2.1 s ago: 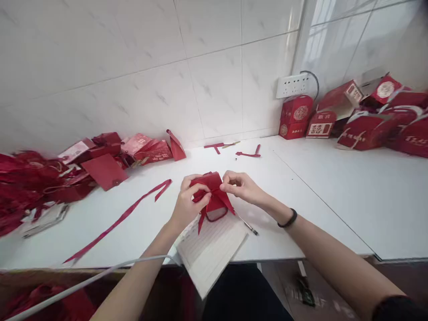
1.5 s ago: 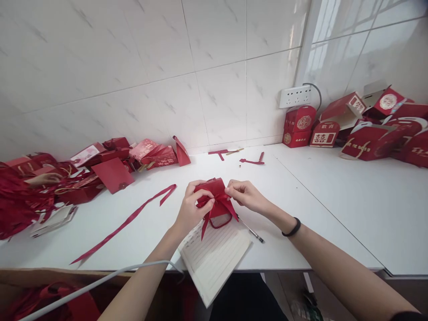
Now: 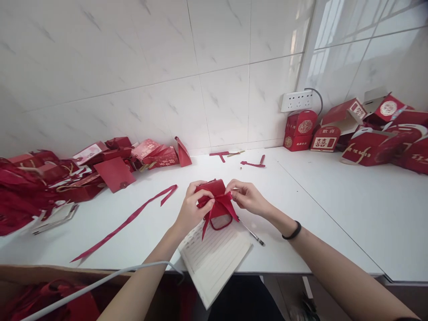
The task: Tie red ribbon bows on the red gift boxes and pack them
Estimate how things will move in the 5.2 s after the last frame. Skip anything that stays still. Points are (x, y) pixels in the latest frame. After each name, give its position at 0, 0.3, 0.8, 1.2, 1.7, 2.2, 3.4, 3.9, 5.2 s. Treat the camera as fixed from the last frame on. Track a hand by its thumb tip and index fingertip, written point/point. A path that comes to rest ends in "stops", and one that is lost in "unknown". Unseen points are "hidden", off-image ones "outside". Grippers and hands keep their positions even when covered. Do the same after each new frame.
left hand: (211, 198)/(212, 200) (208, 198)/(211, 200) (209, 199)/(211, 201) (212, 202)/(214, 202) (215, 204)/(217, 203) (206, 209)/(216, 200) (197, 199)/(198, 197) (201, 194)/(203, 193) (200, 191)/(202, 189)
right hand: (227, 191)/(226, 196) (227, 191)/(228, 199) (224, 197)/(222, 199) (221, 204)/(224, 199) (226, 194)/(227, 194) unknown

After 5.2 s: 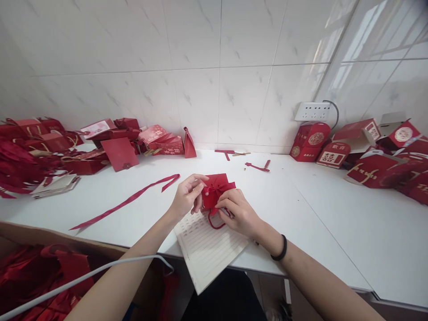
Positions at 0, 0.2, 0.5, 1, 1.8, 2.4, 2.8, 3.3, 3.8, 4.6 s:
left hand: (207, 183)/(208, 181) (206, 182)/(207, 181) (207, 188)/(205, 181) (206, 190)/(206, 184) (207, 189)/(215, 189) (211, 192)/(208, 196) (213, 194)/(211, 191) (216, 194)/(216, 194) stops
right hand: (221, 207)/(217, 210) (221, 207)/(217, 210) (221, 207)/(217, 210) (222, 207)/(217, 210) (215, 212)/(214, 213) (219, 209)/(216, 211) (219, 209)/(220, 214) (213, 216)/(218, 224) (213, 222)/(218, 228) (229, 211)/(245, 215)

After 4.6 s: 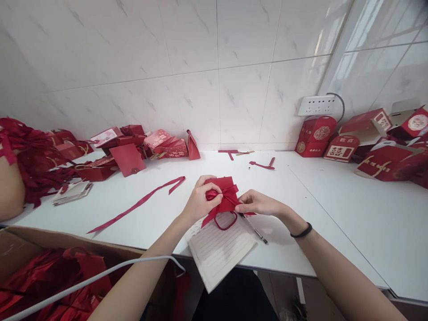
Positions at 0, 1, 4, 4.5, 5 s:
red gift box with ribbon bow: (222, 194) (223, 194) outside hidden hidden
pen with black cap: (257, 233) (257, 233) hidden (228, 197) (253, 180)
left hand: (219, 195)/(220, 195) (219, 194)/(221, 194) outside unknown
right hand: (234, 210)/(250, 213) (241, 216)/(253, 218) unknown

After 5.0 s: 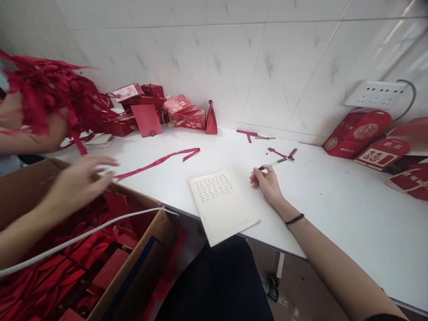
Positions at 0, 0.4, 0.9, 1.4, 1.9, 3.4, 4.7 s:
pen with black cap: (271, 164) (270, 174) (256, 177) (255, 178) (256, 176) (256, 176) (252, 166)
right hand: (253, 168)/(260, 170) (247, 175)/(252, 176) (237, 180)/(245, 184) (237, 183)/(247, 186) (238, 182)/(247, 186) (256, 170)/(253, 163) (257, 163)/(253, 168)

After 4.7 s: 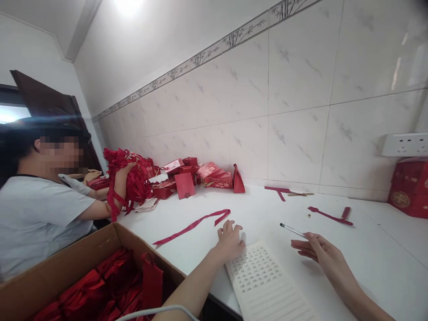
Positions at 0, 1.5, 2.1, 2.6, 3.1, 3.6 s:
pen with black cap: (299, 234) (275, 216) (243, 175) (248, 173) (288, 194) (333, 245)
red wedge-shaped gift box with strap: (238, 181) (238, 181) (234, 180) (238, 180) (258, 200) (294, 243)
left hand: (242, 244)/(243, 231) (244, 241)/(247, 229) (266, 254)/(267, 245) (268, 257)/(265, 248) (247, 229)/(244, 214) (284, 221)/(280, 211)
right hand: (304, 231)/(302, 237) (267, 208)/(265, 212) (237, 176)/(241, 175) (245, 174)/(246, 175) (275, 182)/(275, 185) (315, 225)/(310, 224)

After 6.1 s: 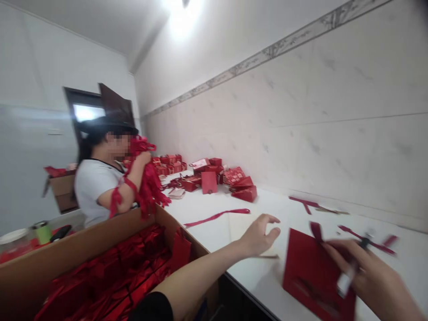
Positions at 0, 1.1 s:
pen with black cap: (354, 264) (321, 249)
red wedge-shaped gift box with strap: (318, 272) (292, 250)
left hand: (272, 230)/(279, 223) (286, 227)/(295, 223)
right hand: (320, 245)/(318, 243) (300, 231)/(301, 232)

